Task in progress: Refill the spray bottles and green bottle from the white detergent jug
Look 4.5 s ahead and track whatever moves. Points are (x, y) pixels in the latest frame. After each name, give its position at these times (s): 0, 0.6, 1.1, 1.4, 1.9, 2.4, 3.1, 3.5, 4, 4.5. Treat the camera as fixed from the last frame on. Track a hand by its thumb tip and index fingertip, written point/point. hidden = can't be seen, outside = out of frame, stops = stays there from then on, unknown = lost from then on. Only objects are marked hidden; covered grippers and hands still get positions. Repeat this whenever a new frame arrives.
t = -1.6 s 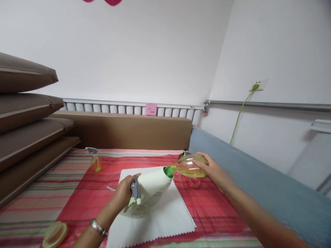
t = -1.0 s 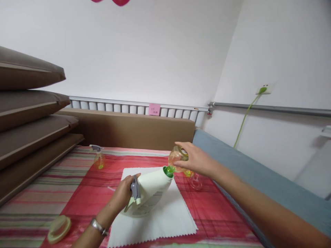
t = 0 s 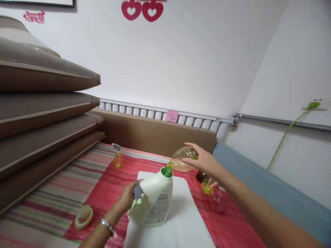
white detergent jug: (154, 198) (159, 193) stops
translucent yellow spray bottle body: (184, 159) (197, 183) (167, 240) (169, 239) (161, 229) (165, 231) (171, 233) (170, 230) (166, 235) (165, 235)
grey spray head with pale green trigger: (137, 195) (123, 185) (91, 186) (101, 185) (127, 199) (121, 196) (122, 198) (125, 197) (130, 200) (132, 200)
left hand: (144, 196)/(146, 183) (131, 185)/(131, 172) (112, 177)/(117, 164) (121, 179)/(125, 166) (146, 194)/(151, 185) (136, 183)/(149, 183) (139, 185)/(150, 185) (143, 189)/(150, 186) (149, 193)/(156, 191) (151, 192)/(156, 192)
right hand: (183, 157)/(184, 144) (207, 176)/(198, 169) (179, 228)/(167, 223) (180, 227)/(169, 222) (177, 227)/(168, 211) (182, 238)/(178, 216) outside/(184, 218) (181, 241)/(183, 218) (180, 237)/(177, 219) (180, 238)/(176, 221)

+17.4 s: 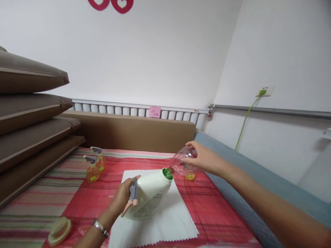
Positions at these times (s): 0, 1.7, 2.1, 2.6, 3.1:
white detergent jug: (148, 194) (138, 191) stops
translucent pink spray bottle body: (184, 161) hidden (137, 235) (144, 235) (141, 241)
grey spray head with pink trigger: (133, 194) (49, 203) (87, 208) (80, 210) (88, 216)
left hand: (138, 184)/(141, 179) (77, 182)/(86, 170) (110, 192)/(119, 180) (108, 193)/(117, 180) (115, 204)/(126, 191)

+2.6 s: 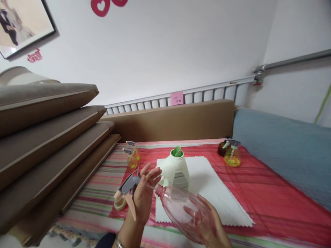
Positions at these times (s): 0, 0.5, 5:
translucent pink spray bottle body: (186, 213) (184, 217) (173, 230)
grey spray head with pink trigger: (128, 187) (135, 191) hidden
left hand: (146, 175)/(151, 165) (153, 184)/(161, 174) unknown
right hand: (199, 212)/(198, 196) (197, 223)/(197, 199) (189, 213)/(168, 226)

